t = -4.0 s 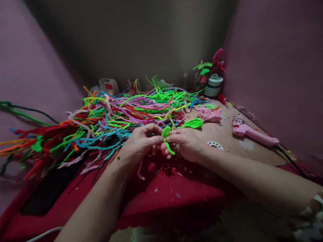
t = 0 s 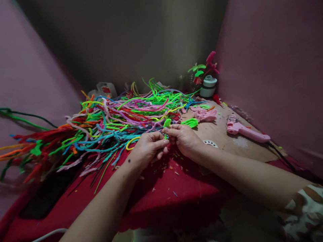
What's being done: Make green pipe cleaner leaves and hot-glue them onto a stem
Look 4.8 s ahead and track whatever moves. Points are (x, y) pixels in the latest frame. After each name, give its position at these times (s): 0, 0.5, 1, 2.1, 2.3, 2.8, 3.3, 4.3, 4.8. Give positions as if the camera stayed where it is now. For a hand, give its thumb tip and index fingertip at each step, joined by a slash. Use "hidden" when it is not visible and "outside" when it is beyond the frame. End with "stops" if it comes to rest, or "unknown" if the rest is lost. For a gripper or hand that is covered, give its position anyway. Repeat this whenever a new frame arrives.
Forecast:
small green pipe cleaner leaf: (167, 126) (163, 132) (160, 134) (159, 135) (159, 135) (165, 127) (193, 125) (198, 129) (198, 129)
left hand: (172, 141)/(166, 146) (163, 129)/(160, 131) (160, 130)/(158, 137) (163, 136)/(159, 137) (163, 136)/(157, 138) (166, 136)/(161, 140) (183, 125)/(183, 127) (139, 123)/(140, 124) (102, 108)/(105, 106)
right hand: (162, 130)/(167, 133) (159, 135)/(167, 140) (159, 138)/(166, 143) (160, 143)/(164, 146) (160, 141)/(167, 146) (162, 131)/(168, 135) (151, 162)/(156, 163) (156, 169)/(172, 166) (155, 167)/(171, 167)

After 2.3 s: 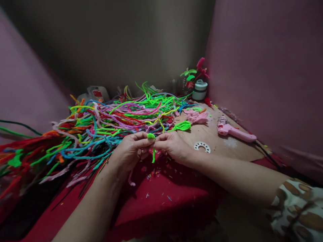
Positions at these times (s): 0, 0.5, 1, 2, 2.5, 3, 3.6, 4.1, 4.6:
small green pipe cleaner leaf: (152, 139) (157, 131) (184, 129) (193, 131) stops
long green pipe cleaner: hidden hidden hidden hidden hidden hidden (110, 133) (70, 119) (100, 133)
left hand: (156, 141)/(151, 142) (159, 140)/(155, 144) (176, 128)/(177, 130) (132, 127)/(133, 128) (92, 113)/(95, 111) (104, 132)/(108, 131) (117, 135)/(118, 134) (65, 110)/(73, 116) (100, 128)/(108, 136)
right hand: (153, 145)/(160, 150) (154, 135)/(161, 139) (144, 167)/(150, 168) (149, 174)/(166, 170) (148, 172)/(164, 171) (149, 171)/(165, 172) (148, 171)/(164, 170) (148, 169)/(164, 170) (126, 144)/(120, 149)

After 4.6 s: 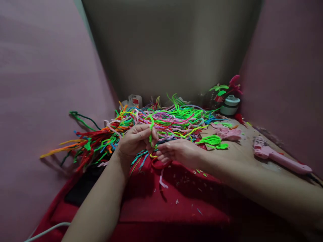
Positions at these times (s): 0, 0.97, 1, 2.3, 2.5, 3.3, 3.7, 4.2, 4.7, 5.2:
long green pipe cleaner: (151, 134) (150, 143) (153, 140) (171, 116) (197, 126) (201, 131) (184, 129) (183, 134) (173, 135) (184, 138)
left hand: (152, 131)/(155, 138) (133, 117)/(136, 124) (132, 116)/(136, 122) (130, 114)/(131, 110) (149, 117)/(152, 112) (181, 132)/(178, 131) (167, 128)/(164, 129) (164, 128)/(168, 129) (163, 125)/(166, 124) (176, 130)/(177, 130)
right hand: (164, 147)/(159, 151) (168, 147)/(162, 153) (169, 148)/(163, 155) (213, 160)/(201, 169) (180, 154)/(169, 148) (194, 132)/(191, 134) (203, 124)/(205, 124) (206, 122)/(206, 123) (206, 122)/(203, 122) (194, 135)/(192, 134)

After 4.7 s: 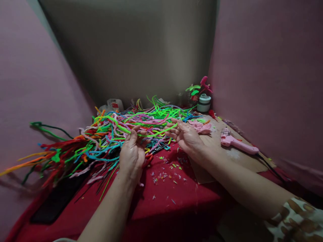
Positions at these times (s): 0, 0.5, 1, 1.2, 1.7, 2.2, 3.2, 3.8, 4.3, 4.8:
long green pipe cleaner: (147, 136) (157, 138) (159, 138) (159, 137) (153, 137) (148, 134) (148, 136) (153, 137) stops
left hand: (135, 128)/(139, 126) (149, 131)/(151, 131) (148, 131)/(151, 131) (150, 131)/(153, 130) (160, 137)/(160, 139) (156, 136)/(155, 135) (157, 138)/(152, 145) (158, 140)/(160, 136) (160, 140)/(159, 143) (161, 140)/(155, 149)
right hand: (176, 121)/(174, 121) (165, 134)/(164, 133) (166, 135)/(162, 132) (162, 142)/(164, 145) (159, 144)/(160, 152) (158, 148)/(157, 149) (157, 151)/(160, 156) (159, 149)/(158, 151) (158, 149)/(161, 151) (159, 147)/(162, 151)

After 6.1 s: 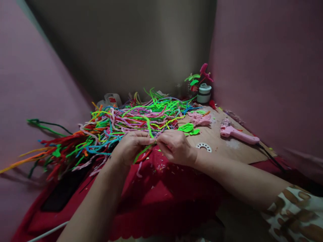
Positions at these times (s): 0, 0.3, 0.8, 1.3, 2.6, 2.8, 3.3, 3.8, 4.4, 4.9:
long green pipe cleaner: (151, 136) (153, 135) (152, 139) (155, 131) (159, 137) (162, 137) (164, 142) (166, 133) (164, 132) (162, 132)
left hand: (157, 142)/(151, 146) (153, 135)/(152, 134) (159, 136)/(154, 144) (153, 131)/(153, 133) (158, 128)/(154, 132) (160, 128)/(158, 131) (161, 129)/(160, 132) (161, 129)/(160, 131) (165, 134)/(163, 134) (162, 134)/(160, 135)
right hand: (159, 144)/(161, 149) (159, 138)/(160, 143) (160, 140)/(161, 146) (156, 138)/(160, 144) (158, 134)/(160, 137) (158, 135)/(159, 138) (156, 139)/(159, 143) (159, 129)/(162, 130) (162, 131)/(166, 129) (161, 133)/(165, 132)

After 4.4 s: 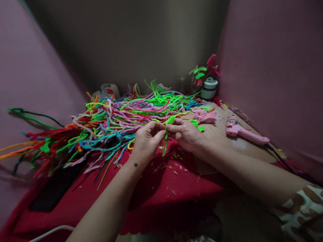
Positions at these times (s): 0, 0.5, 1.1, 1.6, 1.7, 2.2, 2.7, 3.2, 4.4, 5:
long green pipe cleaner: (168, 128) (166, 128) (167, 129) (168, 127) (168, 128) (169, 132) (169, 134) (169, 134) (168, 135) (164, 133)
red and yellow handled scissors: (135, 145) (135, 145) (149, 144) (137, 143) (140, 143) (145, 145) (146, 148) (146, 150) (130, 143) (146, 130)
left hand: (168, 131)/(166, 130) (166, 131)/(163, 131) (144, 146)/(142, 146) (132, 152)/(131, 155) (137, 153)/(134, 154) (140, 153)/(138, 155) (136, 155)/(138, 158) (140, 155)/(137, 158) (140, 149)/(133, 154) (164, 141)/(155, 141)
right hand: (166, 127)/(169, 125) (164, 130)/(168, 128) (167, 126)/(172, 127) (168, 124)/(174, 122) (168, 125)/(173, 124) (168, 132)/(173, 131) (169, 134)/(174, 134) (169, 133)/(176, 132) (166, 135)/(173, 134) (161, 137)/(162, 137)

